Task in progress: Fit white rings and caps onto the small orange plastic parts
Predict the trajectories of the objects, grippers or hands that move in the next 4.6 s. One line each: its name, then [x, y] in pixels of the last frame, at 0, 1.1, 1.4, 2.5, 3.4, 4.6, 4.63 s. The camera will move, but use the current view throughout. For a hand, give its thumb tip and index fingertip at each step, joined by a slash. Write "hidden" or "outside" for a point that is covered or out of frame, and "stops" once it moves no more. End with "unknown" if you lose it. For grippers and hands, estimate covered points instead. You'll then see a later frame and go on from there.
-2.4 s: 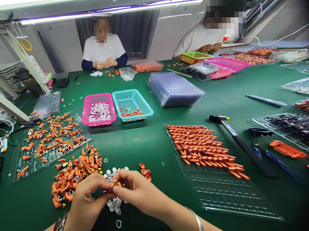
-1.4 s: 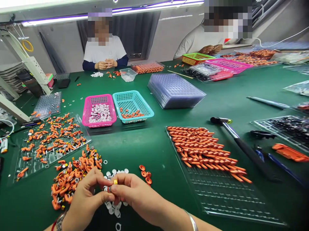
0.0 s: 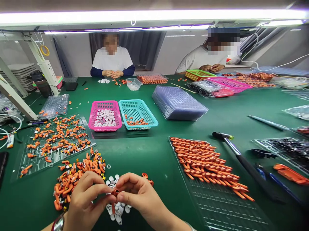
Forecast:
orange plastic earbud body: [114, 197] [117, 191] [113, 188] [117, 192] [121, 196] stops
small orange cap: hidden [148, 192] [116, 187] [117, 191] [116, 194] stops
left hand: [111, 192]/[113, 192] [118, 193]/[118, 185] [114, 188]/[116, 182] [112, 199]/[118, 200] [109, 197]/[114, 198] [111, 197]/[111, 203] [111, 197]/[111, 203]
right hand: [116, 198]/[118, 189] [139, 184]/[141, 187] [115, 200]/[118, 192] [111, 209]/[114, 186] [114, 207]/[120, 194] [114, 202]/[117, 199] [114, 202]/[116, 198]

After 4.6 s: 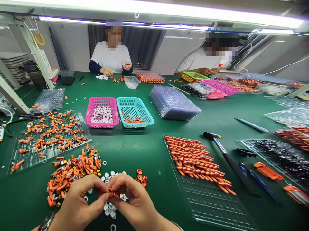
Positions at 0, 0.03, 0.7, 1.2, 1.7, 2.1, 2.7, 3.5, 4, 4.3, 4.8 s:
orange plastic earbud body: [115, 194] [114, 193] [108, 188] [110, 193] [111, 190] [116, 188] [115, 189] [113, 189] [105, 188] stops
small orange cap: [111, 192] [110, 191] [107, 187] [109, 192] [109, 190] [109, 189] [108, 189] hidden hidden hidden hidden
left hand: [106, 193]/[106, 199] [106, 193]/[106, 200] [105, 192]/[107, 200] [107, 194]/[108, 201] [108, 191]/[109, 192] [109, 193]/[113, 189] [106, 191]/[113, 190] [104, 191]/[111, 189] stops
right hand: [109, 198]/[112, 195] [109, 198]/[112, 195] [110, 196]/[109, 191] [108, 201]/[111, 197] [111, 196]/[114, 194] [112, 191]/[115, 185] [109, 191]/[113, 187] [111, 192]/[111, 188] [112, 192]/[106, 187] [112, 193]/[107, 189] [111, 192]/[110, 188]

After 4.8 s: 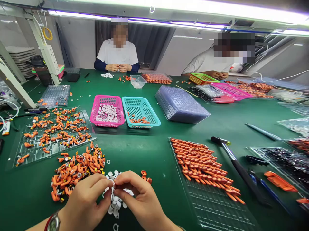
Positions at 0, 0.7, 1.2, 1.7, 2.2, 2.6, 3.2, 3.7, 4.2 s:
orange plastic earbud body: [111, 187] [112, 185] [113, 189] [111, 196] [112, 193] [112, 194] [112, 196] [113, 198] [113, 198]
small orange cap: hidden [112, 184] [112, 186] [112, 189] [112, 192] [112, 193] [112, 195] [113, 197] [113, 198]
left hand: [107, 187]/[115, 187] [114, 187]/[115, 188] [117, 187]/[112, 206] [116, 187]/[107, 209] [115, 191]/[110, 211] [115, 195]/[111, 215] [115, 199]/[116, 215] [116, 200]/[112, 217] [115, 203]/[110, 222]
right hand: [115, 191]/[114, 187] [118, 189]/[117, 186] [118, 190]/[117, 188] [116, 193]/[111, 192] [117, 197]/[110, 197] [119, 199]/[111, 197] [119, 205]/[111, 198] [119, 204]/[112, 202] [119, 205]/[113, 203]

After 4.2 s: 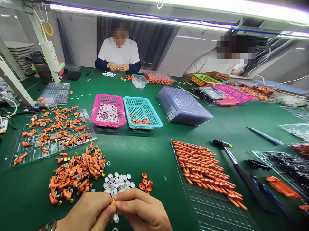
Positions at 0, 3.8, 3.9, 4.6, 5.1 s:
right hand: [119, 210]/[113, 208] [176, 191]/[164, 186] [137, 188]/[128, 188] [102, 168]/[97, 166] [99, 182]/[93, 183]

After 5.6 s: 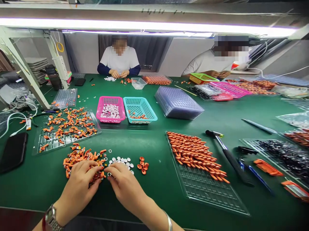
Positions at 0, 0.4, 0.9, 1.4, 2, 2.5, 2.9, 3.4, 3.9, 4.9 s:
orange plastic earbud body: hidden hidden [113, 190] [118, 203] [118, 206] [132, 214] [130, 215] [129, 216] [147, 213] [134, 212]
left hand: [96, 178]/[102, 170] [97, 188]/[101, 179] [99, 191]/[105, 179] [113, 204]/[113, 190] [109, 208]/[111, 196] [109, 211]/[114, 196] [110, 213]/[117, 206] [115, 218]/[111, 212] [112, 182]/[116, 183] [120, 211]/[122, 208]
right hand: [110, 176]/[102, 175] [106, 186]/[100, 187] [116, 193]/[111, 190] [121, 205]/[117, 201] [123, 208]/[115, 205] [125, 208]/[125, 216] [123, 212]/[122, 218] [119, 220]/[124, 223] [136, 210]/[140, 215] [124, 211]/[128, 215]

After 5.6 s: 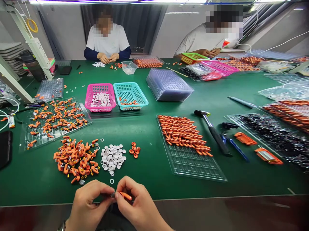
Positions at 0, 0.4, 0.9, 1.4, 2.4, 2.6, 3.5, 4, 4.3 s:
orange plastic earbud body: [124, 196] [125, 197] [122, 198] [121, 198] [118, 195] [117, 195] [163, 186] [155, 187] [144, 190]
small white ring: [113, 194] [113, 194] [111, 199] [112, 195] [115, 187] [114, 188] [151, 182] [143, 184] [132, 185]
small orange cap: hidden hidden hidden hidden hidden hidden hidden [134, 179] [128, 187]
left hand: [111, 193]/[114, 195] [111, 196]/[113, 191] [106, 202]/[104, 199] [107, 195]/[112, 197] [112, 195]/[114, 190] [113, 193]/[116, 190] [138, 149]/[140, 153] [135, 182]/[137, 177] [130, 189]/[132, 186]
right hand: [116, 195]/[120, 199] [117, 196]/[120, 200] [116, 200]/[117, 201] [117, 201]/[112, 196] [120, 196]/[116, 191] [119, 195]/[115, 191] [157, 179]/[153, 187] [147, 182]/[147, 189] [136, 185]/[137, 193]

